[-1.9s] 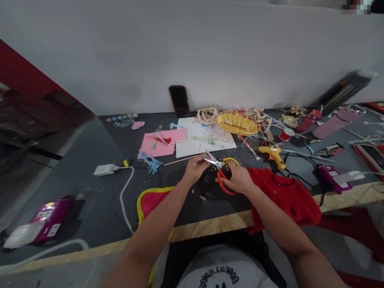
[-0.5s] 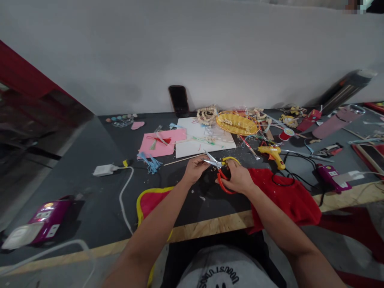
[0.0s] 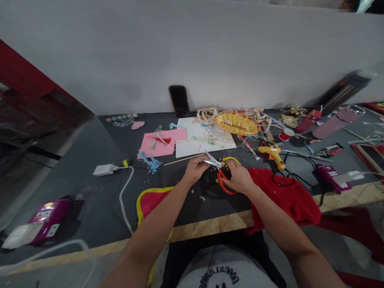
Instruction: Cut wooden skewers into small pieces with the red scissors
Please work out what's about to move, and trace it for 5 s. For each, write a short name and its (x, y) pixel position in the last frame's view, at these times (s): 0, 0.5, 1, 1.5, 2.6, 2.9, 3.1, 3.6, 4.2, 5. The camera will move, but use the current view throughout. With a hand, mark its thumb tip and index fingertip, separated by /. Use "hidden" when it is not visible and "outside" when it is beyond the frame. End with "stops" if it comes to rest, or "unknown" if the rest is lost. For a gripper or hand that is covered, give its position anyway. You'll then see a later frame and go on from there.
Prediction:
red and yellow handled scissors: (220, 166) (220, 166) (231, 158) (234, 155) (233, 156) stops
short wooden skewer: (208, 161) (207, 161) (207, 156) (207, 156) (215, 163) (214, 162) (214, 163) (219, 164) (219, 164) (209, 155)
left hand: (213, 164)/(211, 164) (213, 164)/(211, 164) (207, 157)/(208, 158) (210, 159)/(209, 158) (215, 164)/(215, 163) (212, 161)/(212, 162) (214, 163)/(215, 160) (218, 167)/(218, 166) (218, 166)/(219, 167) (208, 156)/(208, 157)
right hand: (217, 180)/(224, 163) (216, 180)/(224, 163) (228, 167)/(234, 157) (233, 164)/(239, 153) (217, 164)/(216, 167) (221, 164)/(219, 165) (222, 164)/(219, 164) (223, 161)/(221, 164) (221, 164)/(220, 167) (232, 166)/(236, 153)

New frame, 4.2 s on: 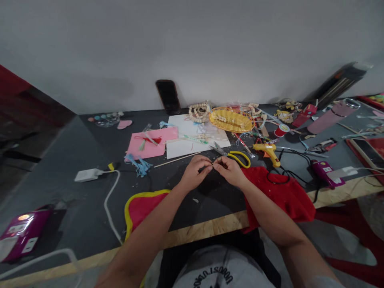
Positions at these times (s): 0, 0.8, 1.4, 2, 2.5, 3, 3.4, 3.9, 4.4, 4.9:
red and yellow handled scissors: (227, 155) (226, 155) (229, 150) (215, 162) stops
short wooden skewer: (212, 165) (201, 155) (194, 154) (196, 153) (199, 157) stops
clear plastic skewer packet: (201, 139) (201, 139) (200, 111) (193, 139) stops
left hand: (212, 167)/(212, 167) (201, 157)/(201, 158) (199, 153)/(199, 155) (195, 151)/(196, 152) (202, 157)/(201, 156) (203, 159)/(201, 158) stops
right hand: (214, 165)/(214, 167) (226, 165)/(231, 152) (226, 157)/(233, 144) (213, 176)/(217, 151) (208, 179)/(213, 154) (208, 181)/(213, 154) (210, 176)/(213, 154) stops

